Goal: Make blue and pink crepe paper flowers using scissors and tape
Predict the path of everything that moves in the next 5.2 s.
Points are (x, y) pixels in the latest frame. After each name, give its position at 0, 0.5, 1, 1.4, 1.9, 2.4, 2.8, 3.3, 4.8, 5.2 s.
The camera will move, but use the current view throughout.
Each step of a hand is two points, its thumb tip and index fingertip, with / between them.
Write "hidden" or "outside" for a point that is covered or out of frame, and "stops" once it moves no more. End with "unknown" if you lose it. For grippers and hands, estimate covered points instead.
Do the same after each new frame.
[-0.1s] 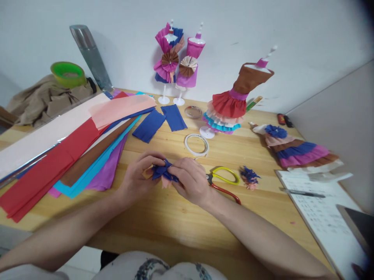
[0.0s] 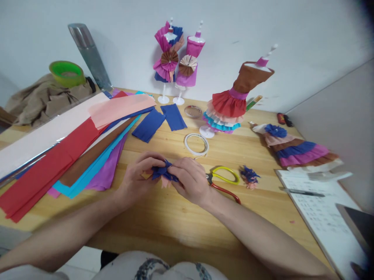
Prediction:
blue and pink crepe paper flower: (164, 173) (164, 173) (166, 174) (165, 174) (164, 169) (165, 176) (165, 173) (166, 176) (163, 166) (161, 165)
left hand: (165, 174)/(167, 169) (163, 172)/(168, 170) (165, 172)/(168, 171) (163, 171)/(167, 171) (165, 168)/(163, 168) (164, 170)/(166, 170) (162, 170)/(164, 169) (162, 172)/(166, 171) (167, 166)/(163, 168) (160, 165)/(158, 169)
right hand: (169, 175)/(165, 173) (170, 173)/(164, 174) (173, 173)/(164, 168) (172, 171)/(168, 174) (171, 167)/(166, 154) (170, 173)/(164, 171) (165, 178)/(165, 166) (173, 176)/(168, 175) (164, 168)/(167, 174) (175, 154)/(176, 160)

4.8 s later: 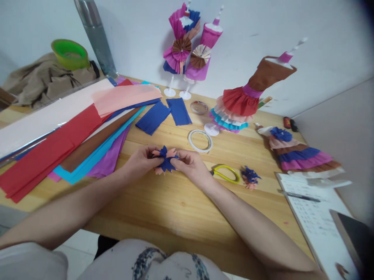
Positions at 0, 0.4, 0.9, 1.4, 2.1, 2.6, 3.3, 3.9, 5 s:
scissors with red and yellow handles: (218, 173) (218, 173) (218, 173) (211, 174) (220, 188) (231, 168) (237, 173) (215, 160) (217, 164)
white tape roll: (200, 140) (200, 140) (200, 140) (200, 140) (201, 142) (202, 141) (205, 141) (208, 137) (209, 136)
left hand: (171, 160)/(166, 161) (163, 159)/(160, 161) (144, 136)/(146, 131) (186, 155)/(186, 157) (194, 150)/(190, 152) (190, 145)/(192, 147) (201, 143)/(199, 145) (206, 141)/(203, 139) (208, 141)/(203, 140)
right hand: (168, 161)/(170, 167) (180, 148)/(180, 154) (212, 162)/(209, 165) (220, 186)/(211, 169) (221, 197)/(216, 178) (229, 167)/(219, 163) (247, 164)/(219, 164) (226, 147)/(198, 157) (221, 149)/(203, 159)

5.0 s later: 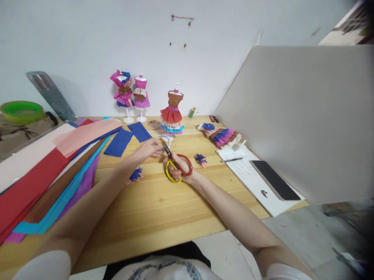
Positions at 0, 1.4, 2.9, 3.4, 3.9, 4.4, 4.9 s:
scissors with red and yellow handles: (173, 159) (163, 160) (165, 155) (152, 147) (155, 142) stops
white tape roll: (163, 143) (146, 147) stops
small strip of tape: hidden hidden (134, 152) (151, 156) (168, 160) hidden hidden
left hand: (164, 147)/(161, 147) (124, 150)/(122, 153) (129, 159)/(138, 154) (157, 170)/(164, 163) (161, 167)/(165, 163) (164, 171)/(164, 168) (165, 174)/(167, 169)
right hand: (171, 149)/(165, 160) (162, 155)/(156, 163) (152, 156)/(155, 158) (142, 141)/(137, 145) (142, 136)/(143, 142) (141, 139)/(142, 144) (142, 141)/(141, 146)

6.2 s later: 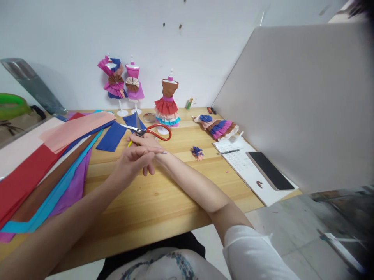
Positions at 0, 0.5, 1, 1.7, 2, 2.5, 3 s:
scissors with red and yellow handles: (142, 133) (142, 135) (148, 142) (156, 149) (158, 158) (149, 160) (149, 160)
small strip of tape: (162, 152) (156, 148) (151, 143) (129, 137) (132, 139) (136, 145) (116, 154)

